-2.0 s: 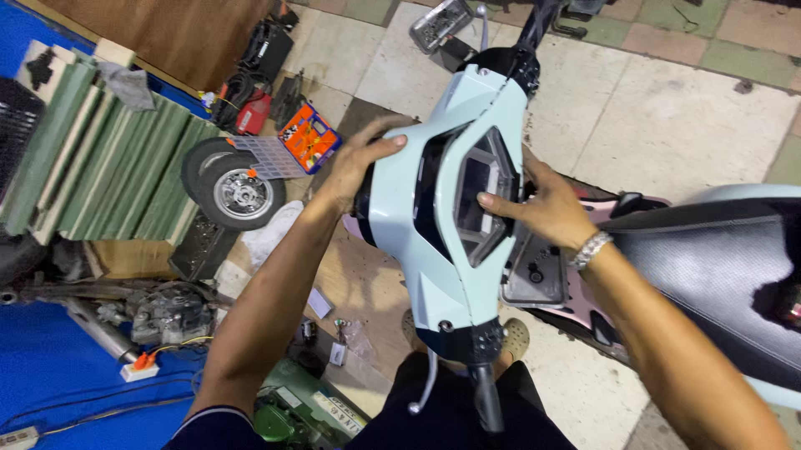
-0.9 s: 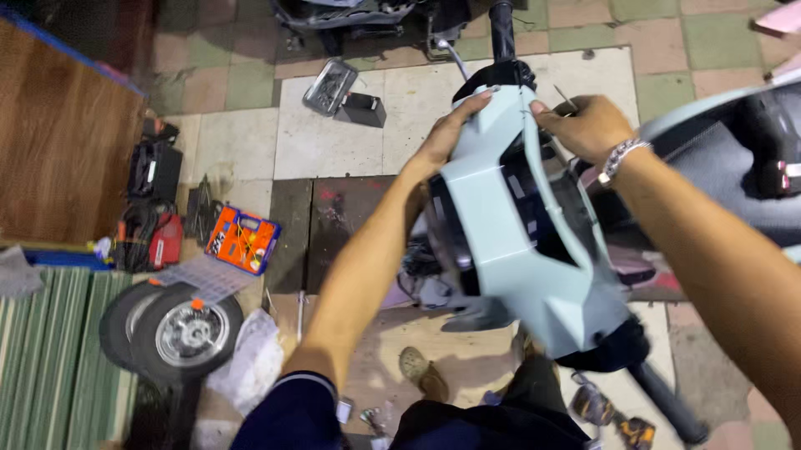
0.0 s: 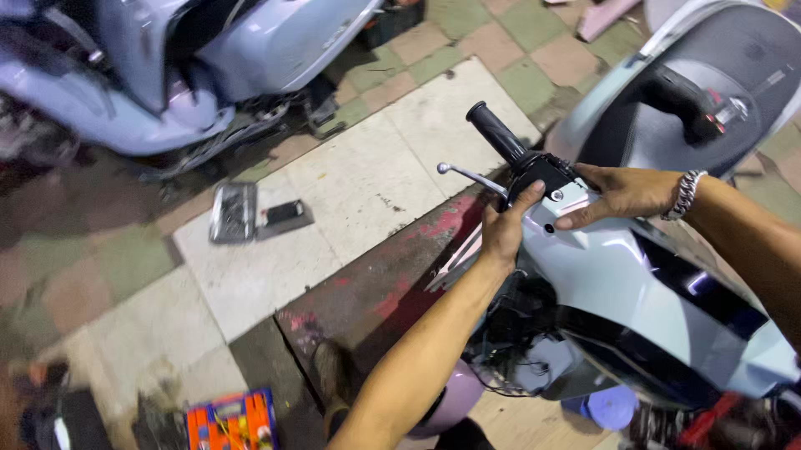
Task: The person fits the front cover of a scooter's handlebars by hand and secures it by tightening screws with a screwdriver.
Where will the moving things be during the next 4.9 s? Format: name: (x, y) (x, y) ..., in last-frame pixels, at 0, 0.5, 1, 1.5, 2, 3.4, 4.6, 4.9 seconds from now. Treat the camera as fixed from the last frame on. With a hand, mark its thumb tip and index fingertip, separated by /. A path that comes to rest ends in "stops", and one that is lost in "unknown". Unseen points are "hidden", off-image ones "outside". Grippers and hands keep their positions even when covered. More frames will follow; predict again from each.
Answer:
mint-green scooter handlebar cover assembly: (651, 294) (664, 326) (701, 278) (704, 234) (670, 239) (761, 286) outside outside
yellow-handled screwdriver: (664, 205) (712, 219) (583, 360) (509, 225) hidden (587, 257) (754, 362) (771, 365)
left hand: (539, 189)/(542, 186) (436, 158)/(451, 162) (577, 182)/(592, 196) (549, 166)/(570, 173) (529, 178)/(551, 204) (576, 247)/(592, 259) (760, 282)/outside (769, 283)/outside
right hand: (563, 227)/(562, 185) (573, 285)/(608, 214) (538, 265)/(557, 288) (554, 203)/(573, 230) (530, 212)/(547, 256) (626, 318)/(631, 293) (726, 327)/(787, 374) (740, 334)/outside

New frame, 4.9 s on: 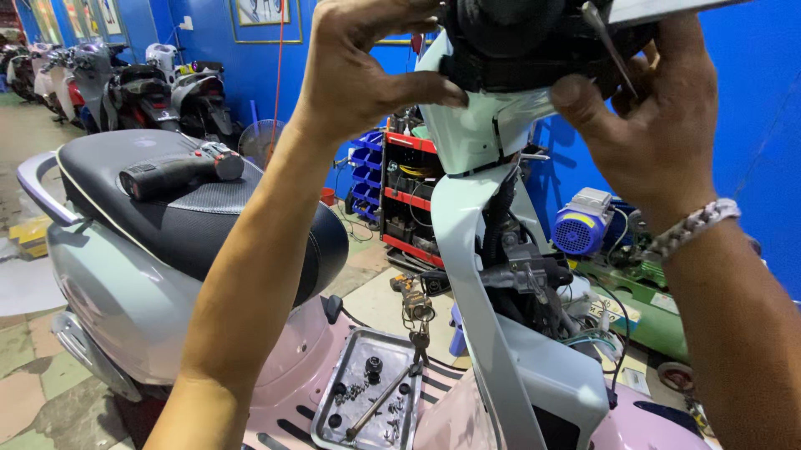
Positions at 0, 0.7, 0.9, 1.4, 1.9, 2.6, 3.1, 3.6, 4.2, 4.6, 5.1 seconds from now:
mint-green scooter handlebar cover assembly: (501, 94) (491, 94) (487, 92) (488, 87) (469, 75) (497, 65) (506, 91) (511, 258) (480, 321) (475, 303) (480, 302)
yellow-handled screwdriver: (611, 53) (566, 93) (557, 100) (545, 109) (544, 130) (579, 107) (601, 272) (619, 408) (566, 417) (532, 423) (549, 417)
left hand: (458, 99)/(443, 3) (475, 103)/outside (451, 160)/(437, 2) (448, 174)/(427, 21) (448, 142)/(409, 7) (515, 84)/(497, 3) (480, 154)/(444, 37) (401, 297)/(413, 300) (424, 365)/(426, 390) outside/(453, 427) outside/(457, 421)
right hand: (559, 102)/(619, 20) (550, 104)/(621, 17) (515, 123)/(562, 46) (504, 121)/(576, 41) (496, 136)/(579, 27) (550, 85)/outside (596, 104)/(585, 79) (617, 316)/(594, 329) (530, 376)/(514, 403) outside/(526, 402) outside/(527, 423)

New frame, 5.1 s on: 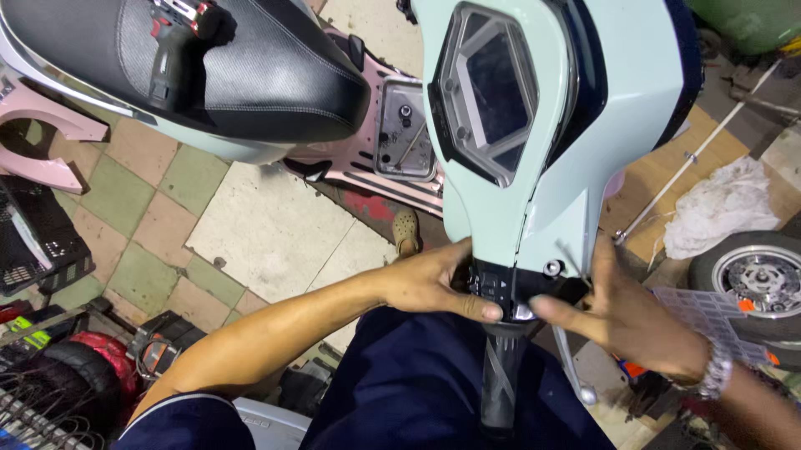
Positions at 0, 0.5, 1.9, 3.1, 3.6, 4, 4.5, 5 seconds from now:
mint-green scooter handlebar cover assembly: (563, 106) (565, 122) (567, 194) (514, 162) (514, 162) (514, 162) (514, 162) (420, 82)
yellow-handled screwdriver: (600, 231) (619, 222) hidden hidden (383, 219) (382, 186) hidden hidden
left hand: (489, 314)/(510, 244) (489, 264)/(498, 260) (529, 225)/(602, 132) (343, 59)/(348, 61) (380, 223)/(381, 218) (395, 196)/(388, 201) (402, 277)/(409, 266) (394, 346)/(356, 304)
right hand: (544, 304)/(576, 224) (567, 276)/(567, 251) (673, 135)/(663, 139) (575, 250)/(582, 226) (363, 220)/(406, 198) (402, 282)/(423, 275) (508, 260)/(505, 251) (522, 256)/(516, 245)

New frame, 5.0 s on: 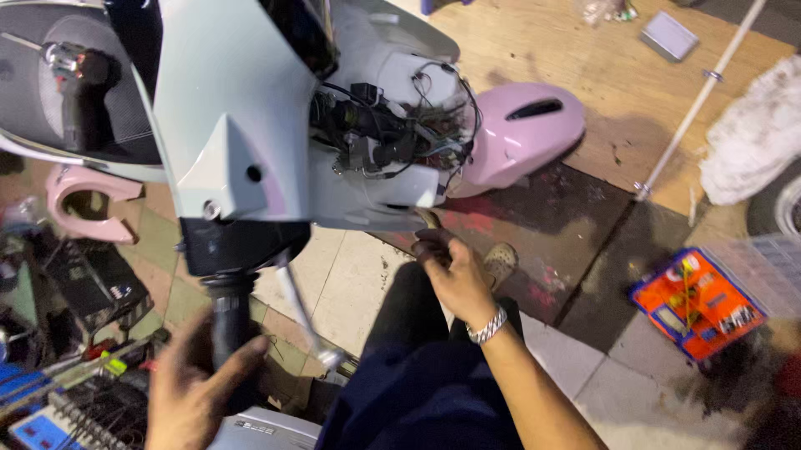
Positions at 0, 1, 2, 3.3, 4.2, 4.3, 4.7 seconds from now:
mint-green scooter handlebar cover assembly: (232, 100) (41, 153) (41, 153) outside (183, 127) (171, 132) (170, 146)
left hand: (260, 346)/(239, 308) (292, 65)/(220, 70) (261, 127)/(237, 131) outside outside outside outside
right hand: (419, 249)/(421, 237) (378, 164)/(359, 108) outside outside outside outside outside

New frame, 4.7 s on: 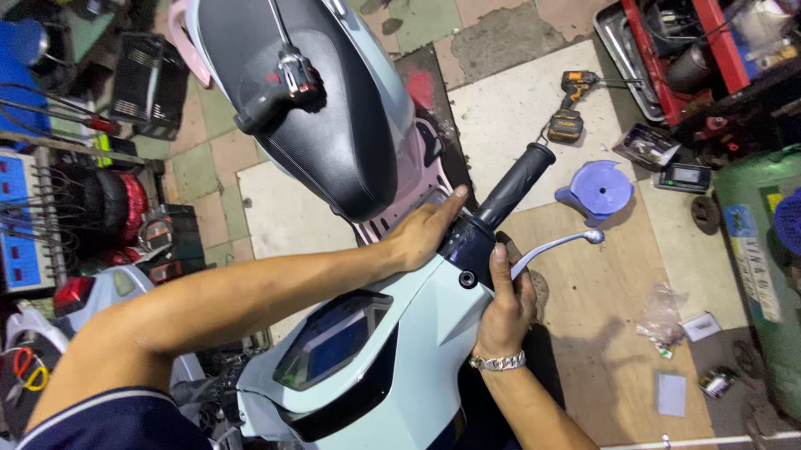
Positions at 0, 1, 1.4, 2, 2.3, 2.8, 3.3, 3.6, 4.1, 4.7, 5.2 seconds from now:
mint-green scooter handlebar cover assembly: (376, 363) (388, 362) (385, 359) (388, 363) (391, 361) (384, 360) (380, 372) (394, 394) (394, 400) (386, 402) (395, 396)
left hand: (458, 190)/(455, 234) (448, 228)/(435, 214) (441, 264)/(440, 257) (434, 264)/(433, 261) (458, 272)/(434, 268) (406, 300)/(424, 269) (452, 296)/(422, 247) (453, 290)/(425, 236) (507, 356)/(435, 276) (442, 371)/(418, 315) (488, 353)/(408, 258)
right hand: (504, 249)/(492, 233) (510, 263)/(487, 274) (452, 295)/(473, 269) (455, 299)/(479, 265) (456, 302)/(477, 273) (473, 312)/(477, 280) (492, 296)/(478, 282) (542, 282)/(464, 257) (532, 308)/(477, 244) (519, 318)/(469, 283) (509, 353)/(476, 303)

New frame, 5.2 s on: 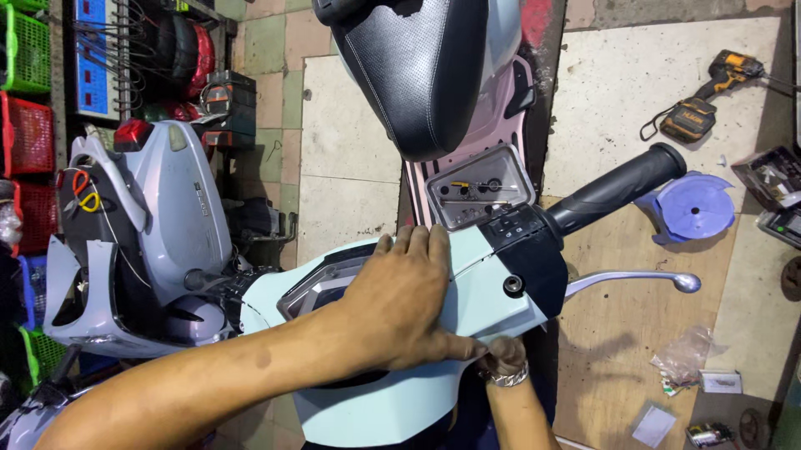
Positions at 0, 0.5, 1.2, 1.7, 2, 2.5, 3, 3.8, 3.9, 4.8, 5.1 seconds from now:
mint-green scooter handlebar cover assembly: (376, 331) (385, 336) (385, 338) (383, 346) (393, 343) (405, 366) (405, 384) (378, 393) (428, 375) (416, 344) (419, 347)
left hand: (472, 353)/(428, 223) (471, 343)/(429, 245) (423, 297)/(459, 265) (420, 306)/(458, 274) (450, 288)/(478, 253) (297, 323)/(301, 273) (306, 393)/(275, 307) (287, 396)/(243, 298) (300, 393)/(260, 300) outside/(365, 338) outside/(350, 344)
right hand: (497, 344)/(486, 281) (501, 334)/(479, 298) (508, 335)/(496, 292) (514, 338)/(505, 281) (545, 322)/(521, 281) (532, 390)/(611, 338) (338, 405)/(326, 283) outside/(394, 303) outside/(420, 315) outside/(433, 345) outside/(453, 327)

